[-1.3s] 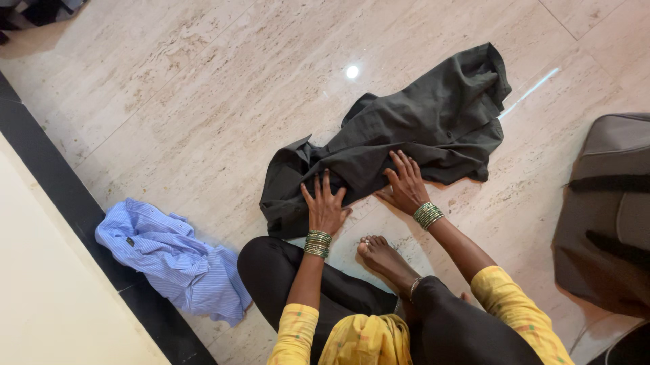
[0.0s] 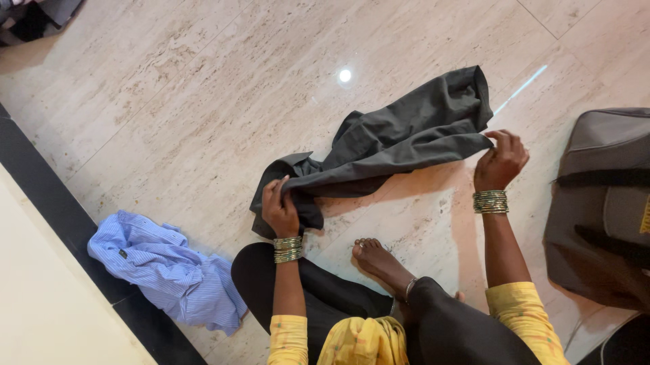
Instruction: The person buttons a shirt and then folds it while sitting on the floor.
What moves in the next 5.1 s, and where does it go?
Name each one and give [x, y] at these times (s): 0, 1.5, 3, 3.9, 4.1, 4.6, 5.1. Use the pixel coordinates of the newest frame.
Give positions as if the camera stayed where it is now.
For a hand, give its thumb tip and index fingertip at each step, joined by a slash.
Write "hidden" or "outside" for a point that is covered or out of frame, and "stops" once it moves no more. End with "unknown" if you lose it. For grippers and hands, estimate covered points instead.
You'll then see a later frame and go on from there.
dark grey long-sleeved shirt: [381, 147] [359, 176] [366, 159] [356, 144] stops
left hand: [288, 188]/[287, 177] [272, 157]/[271, 161] [260, 120]/[257, 119] [349, 196]/[343, 177] stops
right hand: [488, 145]/[485, 134] [438, 153]/[438, 149] [492, 95]/[497, 93] [388, 168]/[394, 146] stops

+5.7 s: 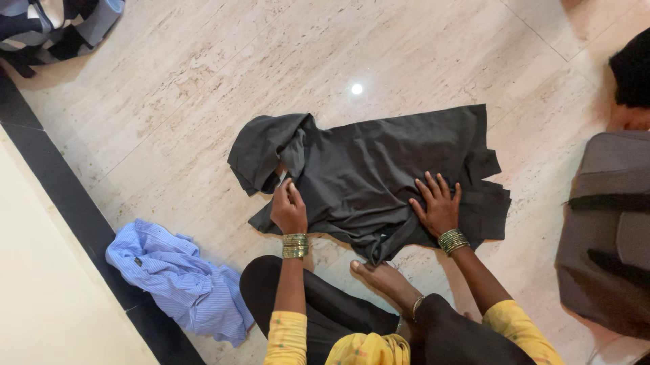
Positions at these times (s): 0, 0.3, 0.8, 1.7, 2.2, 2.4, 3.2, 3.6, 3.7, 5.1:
dark grey long-sleeved shirt: [371, 177] [375, 177] [365, 177] [365, 143] [367, 147] [373, 152] [366, 160] [370, 163] [369, 164] [370, 159]
left hand: [295, 184]/[295, 181] [326, 171]/[329, 161] [284, 159]/[270, 162] [344, 191]/[337, 180] [320, 228]/[299, 223] [301, 236]/[297, 224] [356, 247]/[349, 236] [318, 238]/[320, 225] [315, 238]/[317, 227] [291, 235]/[293, 226]
right hand: [413, 198]/[419, 180] [451, 149]/[456, 144] [465, 126]/[478, 123] [439, 161]/[428, 147] [443, 245]/[445, 239] [436, 223]/[442, 219] [465, 205]/[475, 205] [494, 187]/[500, 186] [483, 186]/[489, 185] [493, 209]/[492, 202]

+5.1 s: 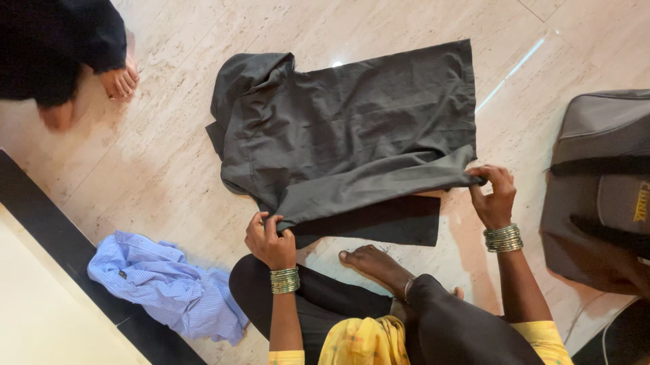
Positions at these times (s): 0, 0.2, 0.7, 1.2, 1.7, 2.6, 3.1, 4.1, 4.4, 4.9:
dark grey long-sleeved shirt: [347, 142] [349, 141] [346, 126] [358, 157] [362, 154] [359, 141] stops
left hand: [277, 227]/[277, 218] [269, 225]/[264, 213] [258, 207]/[251, 194] [330, 261]/[314, 246] [325, 176]/[313, 155] [317, 155]/[303, 134] stops
right hand: [473, 179]/[472, 173] [460, 208]/[461, 198] [534, 113]/[530, 101] [493, 207]/[489, 205] [413, 172]/[419, 151] [460, 149]/[485, 131] [498, 148]/[505, 151] [484, 138]/[488, 123] [466, 126]/[481, 107] [418, 140]/[437, 118]

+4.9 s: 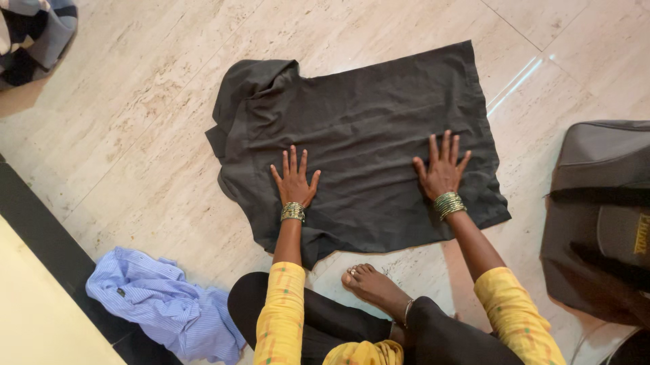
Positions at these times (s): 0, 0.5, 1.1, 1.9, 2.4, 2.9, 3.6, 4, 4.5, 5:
dark grey long-sleeved shirt: [357, 156] [363, 152] [361, 150] [361, 148] [361, 148] [360, 150] [360, 153] [362, 150] [359, 136] [356, 127]
left hand: [318, 171]/[304, 150] [264, 198]/[245, 190] [231, 188]/[228, 196] [260, 218]/[250, 227] [263, 220]/[253, 226] [286, 235]/[260, 231] [280, 234]/[255, 235] [283, 240]/[262, 238] [254, 199]/[255, 187] [266, 194]/[259, 192]
right hand: [419, 156]/[438, 135] [411, 163]/[426, 138] [411, 163]/[426, 139] [387, 177]/[399, 151] [421, 190]/[440, 167] [381, 209]/[392, 185] [500, 199]/[518, 200] [503, 202]/[517, 202] [523, 150]/[520, 146] [472, 145]/[477, 136]

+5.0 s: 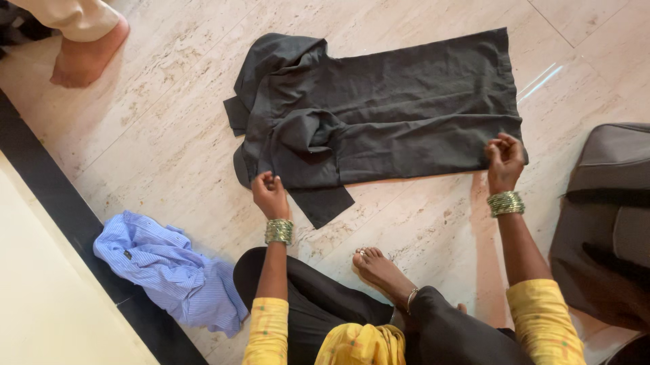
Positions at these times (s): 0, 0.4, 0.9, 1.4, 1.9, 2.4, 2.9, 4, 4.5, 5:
left hand: [277, 177]/[270, 175] [317, 205]/[312, 209] [355, 236]/[355, 230] [308, 189]/[313, 187] [300, 160]/[303, 158] [295, 153]/[301, 153] [296, 141]/[301, 147] [274, 158]/[282, 154] [276, 158]/[282, 154] [277, 166]/[279, 166]
right hand: [489, 145]/[495, 137] [364, 209]/[367, 195] [377, 217]/[364, 209] [480, 177]/[464, 171] [454, 137]/[480, 123] [512, 117]/[510, 111] [539, 123]/[539, 115] [546, 129]/[547, 125] [528, 146]/[529, 143] [538, 144]/[538, 136]

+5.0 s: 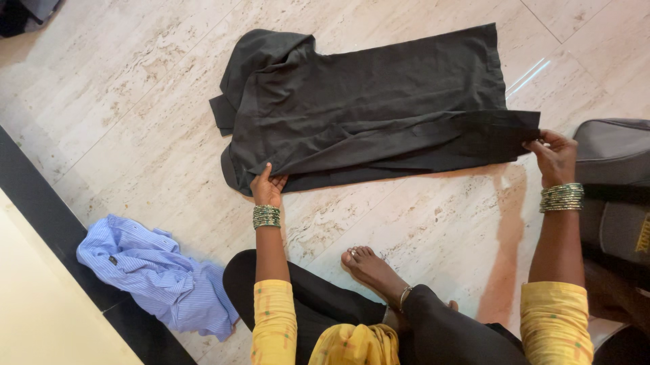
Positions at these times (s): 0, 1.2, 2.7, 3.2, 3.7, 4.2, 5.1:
left hand: [269, 164]/[270, 164] [352, 164]/[364, 148] [340, 158]/[339, 157] [326, 163]/[328, 160] [352, 174]/[351, 164] [358, 171]/[357, 166] [341, 115]/[339, 112]
right hand: [530, 139]/[530, 130] [504, 198]/[504, 188] [542, 199]/[544, 195] [578, 187]/[565, 180] [568, 190]/[567, 189] [551, 188]/[554, 193] [541, 144]/[543, 138]

